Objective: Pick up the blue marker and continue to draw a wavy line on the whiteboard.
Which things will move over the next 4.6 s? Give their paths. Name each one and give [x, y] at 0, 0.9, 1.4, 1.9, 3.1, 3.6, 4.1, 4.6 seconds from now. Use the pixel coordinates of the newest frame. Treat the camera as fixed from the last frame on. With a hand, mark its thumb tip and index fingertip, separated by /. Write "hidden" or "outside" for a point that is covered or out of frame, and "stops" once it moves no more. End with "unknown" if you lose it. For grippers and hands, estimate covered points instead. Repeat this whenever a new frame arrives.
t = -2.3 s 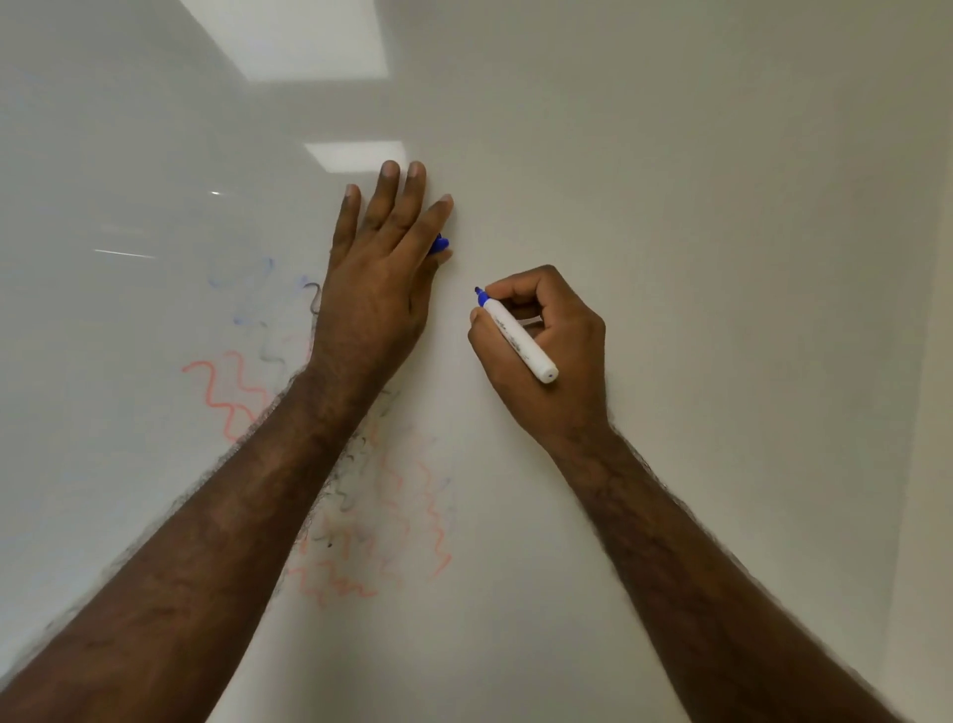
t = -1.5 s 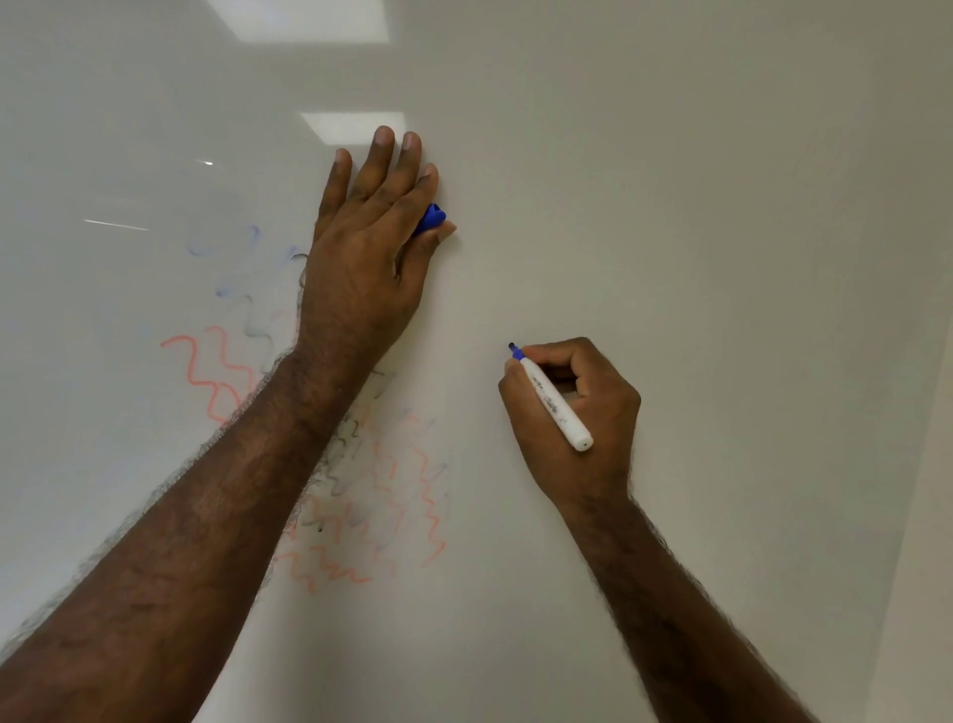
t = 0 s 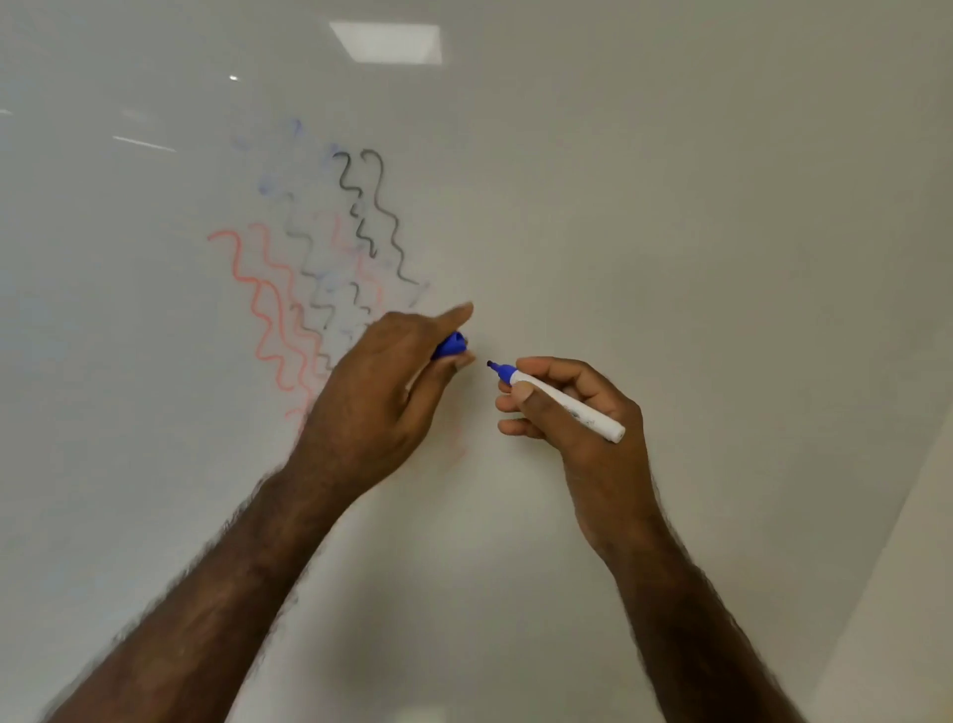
blue marker with plain white barrel: [560, 402] [372, 529] [282, 574] outside outside hidden hidden hidden
blue marker cap: [451, 346] [334, 541] [254, 595] outside hidden hidden hidden hidden
left hand: [452, 359]/[459, 308] [323, 557]/[340, 512] [241, 610]/[263, 578] outside outside outside outside outside
right hand: [524, 392]/[525, 372] [371, 505]/[343, 528] [276, 552]/[254, 587] [156, 709]/outside outside outside outside outside

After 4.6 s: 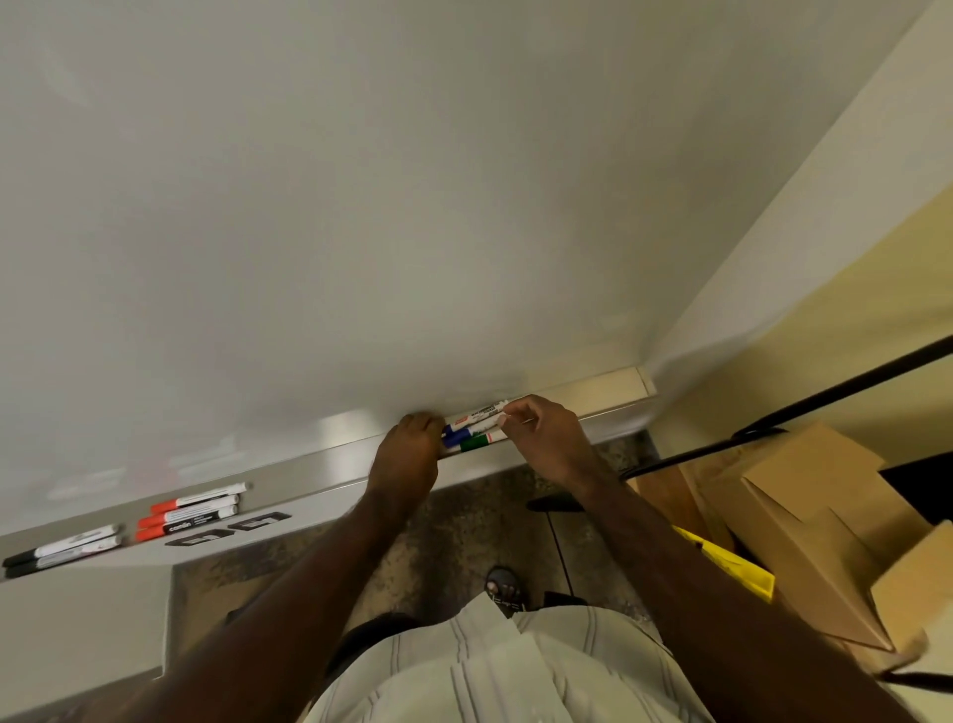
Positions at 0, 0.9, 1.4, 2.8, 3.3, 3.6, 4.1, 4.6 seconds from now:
blue marker with red label: [476, 416] [480, 412] [446, 424] hidden hidden hidden hidden outside
blue and white marker cap: [448, 428] [444, 425] [407, 435] hidden hidden hidden hidden hidden
left hand: [441, 451]/[442, 429] [434, 437]/[441, 422] [381, 436]/[398, 453] unknown
right hand: [503, 417]/[506, 413] [468, 378]/[455, 429] [429, 395]/[409, 439] unknown

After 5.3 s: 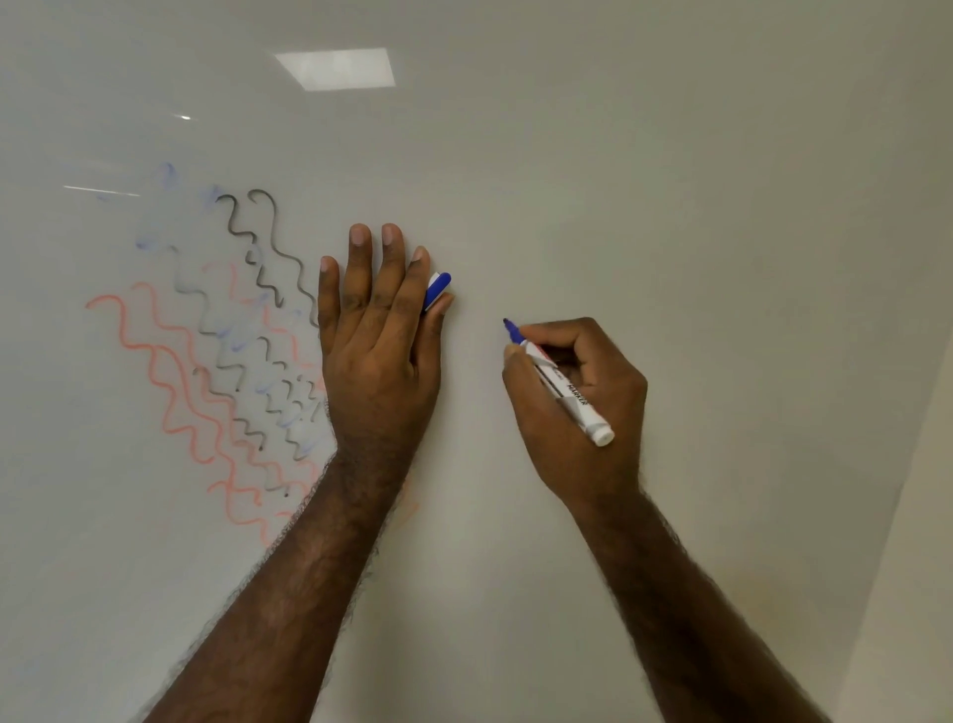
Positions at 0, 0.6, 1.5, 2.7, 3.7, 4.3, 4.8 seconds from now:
blue marker with red label: [560, 383] [552, 444] [367, 570] outside outside hidden hidden
blue and white marker cap: [436, 289] [433, 299] [271, 624] outside hidden hidden hidden
left hand: [428, 298]/[402, 254] [422, 306]/[405, 257] [269, 636]/[293, 587] outside outside outside outside
right hand: [524, 351]/[537, 345] [498, 419]/[514, 411] [344, 524]/[326, 574] outside outside outside outside

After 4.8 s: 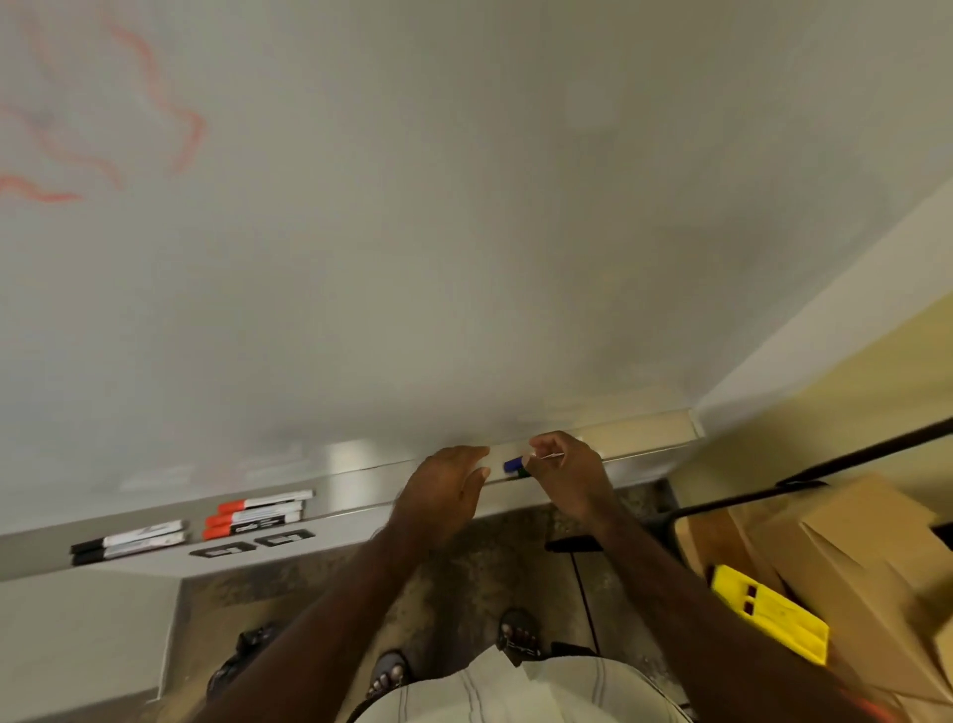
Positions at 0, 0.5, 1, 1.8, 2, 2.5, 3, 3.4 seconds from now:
blue marker with printed white barrel: [521, 464] [521, 464] [550, 447] [551, 422] [540, 424] [493, 451] [445, 447] [543, 371]
blue marker cap: [514, 465] [514, 465] [520, 458] [513, 435] [502, 438] [453, 472] [403, 475] [344, 448]
left hand: [482, 467]/[483, 448] [523, 471]/[525, 454] [518, 467]/[523, 453] [524, 438]/[526, 431] [511, 440]/[521, 451] [440, 462]/[462, 510] [417, 481]/[430, 507] [328, 431]/[375, 410]
right hand: [527, 457]/[533, 445] [563, 449]/[566, 437] [588, 442]/[592, 436] [535, 401]/[522, 435] [518, 401]/[511, 434] [464, 423]/[447, 461] [413, 421]/[405, 464] [507, 341]/[478, 377]

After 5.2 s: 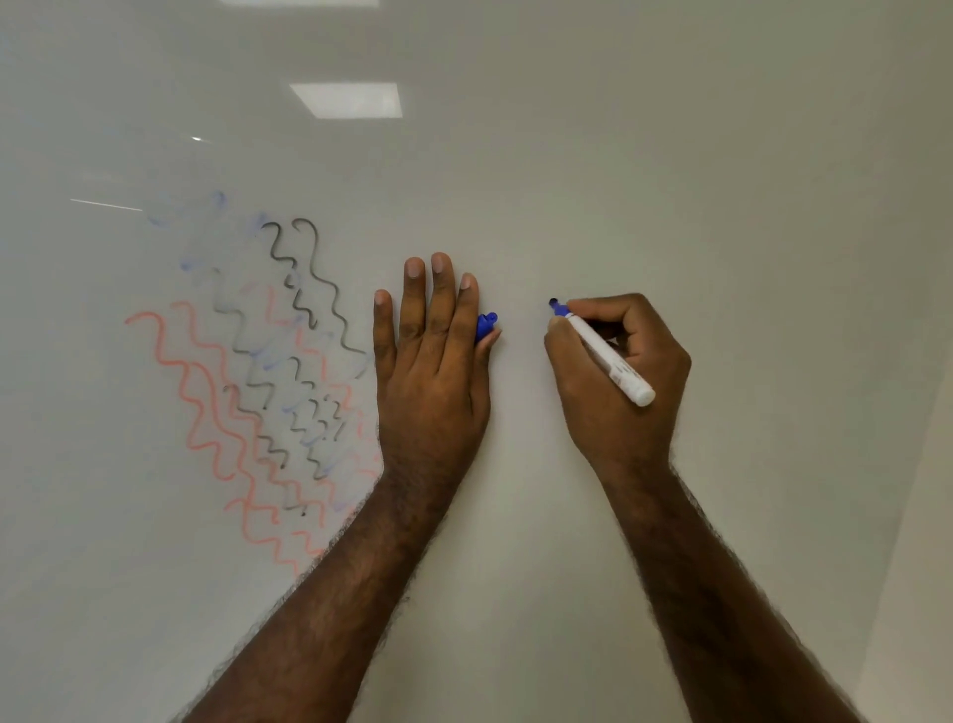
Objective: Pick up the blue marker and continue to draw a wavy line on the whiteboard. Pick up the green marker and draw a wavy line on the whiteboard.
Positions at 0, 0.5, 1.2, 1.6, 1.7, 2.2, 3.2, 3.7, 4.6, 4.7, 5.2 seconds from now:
blue marker with printed white barrel: [603, 353] [592, 434] [617, 480] [601, 506] [579, 527] [444, 618] outside outside outside outside hidden
blue marker cap: [485, 325] [485, 325] [483, 330] [455, 470] [430, 528] [328, 675] outside outside hidden hidden hidden
left hand: [478, 326]/[452, 276] [477, 328]/[451, 281] [475, 334]/[455, 283] [463, 481]/[456, 432] [446, 530]/[448, 487] [331, 685]/[359, 644] outside outside outside outside outside
right hand: [554, 329]/[570, 323] [549, 405]/[562, 399] [574, 462]/[584, 456] [547, 502]/[551, 494] [525, 523]/[530, 514] [391, 635]/[387, 639] outside outside outside outside outside

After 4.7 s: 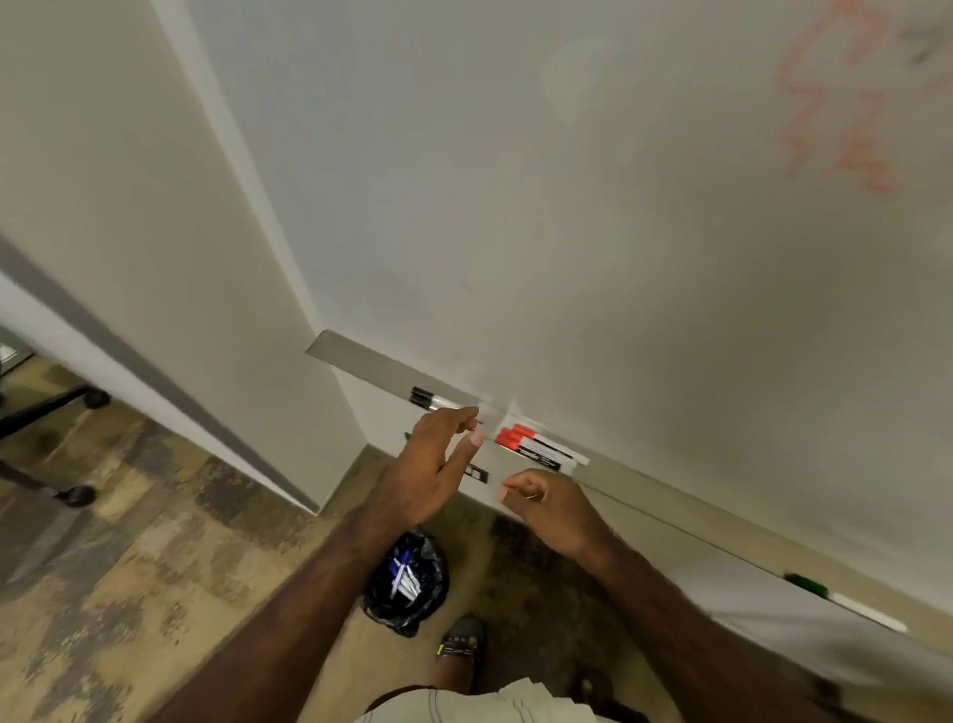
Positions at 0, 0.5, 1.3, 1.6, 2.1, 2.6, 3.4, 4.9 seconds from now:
green marker: [846, 601] [846, 601] [847, 602] [847, 604] [882, 594] [938, 561] [946, 509] hidden
green marker cap: [807, 584] [807, 584] [805, 586] [803, 587] [818, 572] [863, 539] [819, 468] hidden
left hand: [478, 433]/[475, 407] [730, 502]/[722, 480] [840, 603]/[828, 581] [835, 603]/[828, 585] [851, 580]/[850, 575] [921, 560]/[919, 555] [884, 487]/[910, 476] unknown
right hand: [502, 490]/[501, 484] [740, 530]/[736, 527] [882, 631]/[883, 600] [887, 639]/[885, 608] [928, 593]/[936, 590] outside/[927, 553] outside/[905, 489] unknown

